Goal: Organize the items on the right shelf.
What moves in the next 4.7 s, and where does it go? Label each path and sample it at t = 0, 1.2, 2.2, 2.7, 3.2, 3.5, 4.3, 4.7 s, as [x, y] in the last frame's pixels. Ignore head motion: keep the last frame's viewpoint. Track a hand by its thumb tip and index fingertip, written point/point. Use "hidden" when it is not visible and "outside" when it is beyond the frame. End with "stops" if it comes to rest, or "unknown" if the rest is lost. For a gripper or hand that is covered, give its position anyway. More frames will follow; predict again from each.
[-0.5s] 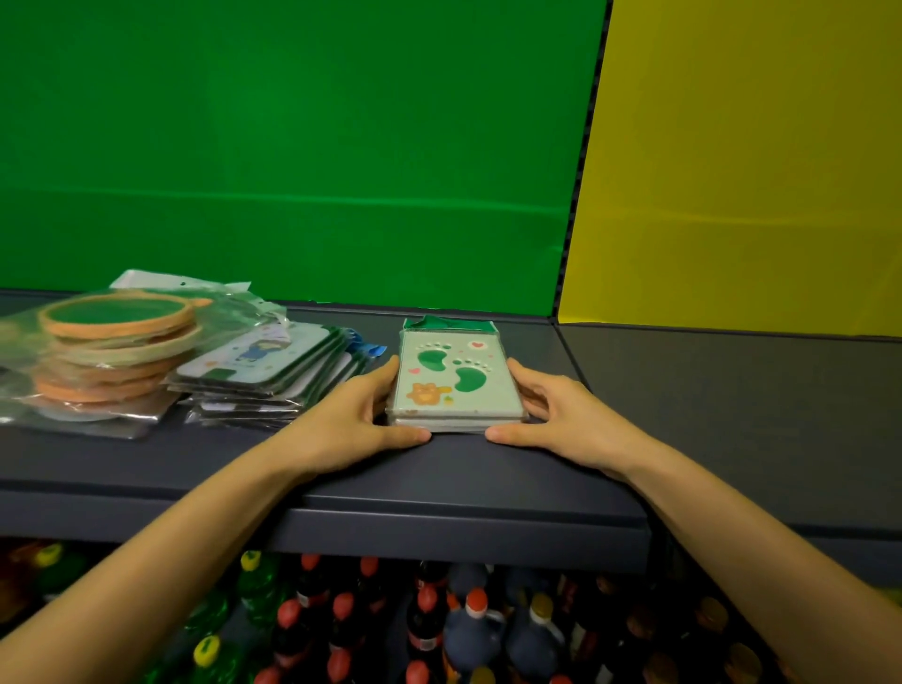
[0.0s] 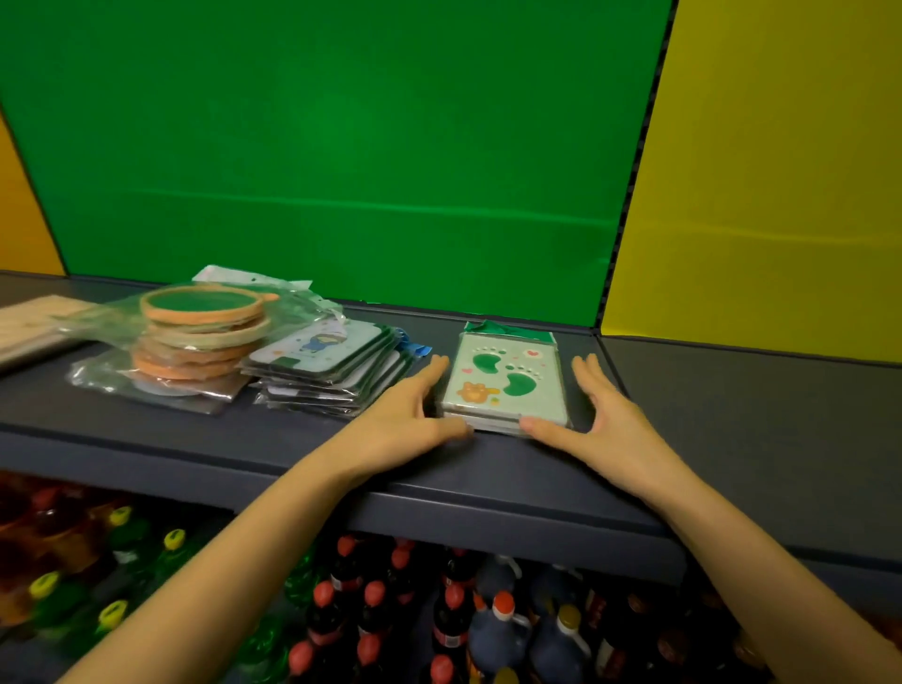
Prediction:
stack of blue cartoon-print packs: [330, 361] [322, 359] [353, 359] [341, 354] stops
left hand: [472, 430]/[453, 354] [331, 354]/[332, 347] [344, 359]/[359, 349] [245, 314]/[275, 298] [152, 267]/[179, 307] [200, 283]/[197, 298] [200, 305]/[196, 308] [200, 304]/[196, 307]
right hand: [519, 421]/[566, 342] [350, 339]/[361, 347] [374, 353]/[370, 346] [322, 295]/[340, 271] [223, 272]/[304, 285] [122, 325]/[291, 302] [142, 400]/[266, 302] [149, 394]/[261, 289]

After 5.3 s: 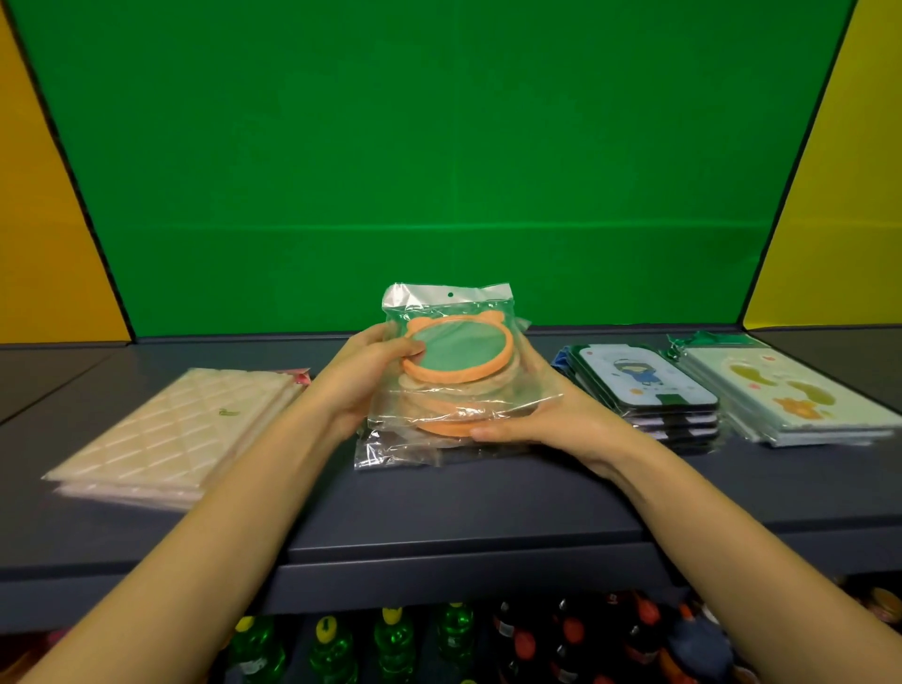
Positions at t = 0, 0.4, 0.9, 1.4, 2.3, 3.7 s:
stack of bagged round orange mirrors: [457, 377] [453, 380] [451, 377] [482, 372] stops
stack of cream quilted packs: [176, 430] [176, 430] [176, 430] [176, 430] [176, 430] [289, 403]
left hand: [427, 346]/[425, 335] [420, 351]/[421, 346] [423, 345]/[427, 350] [461, 342]/[463, 338] [410, 318]/[419, 329] [237, 394]/[241, 362]
right hand: [475, 440]/[481, 336] [562, 300]/[477, 341] [483, 352]/[464, 358] [508, 342]/[499, 347] [525, 281]/[511, 273] [281, 387]/[301, 371]

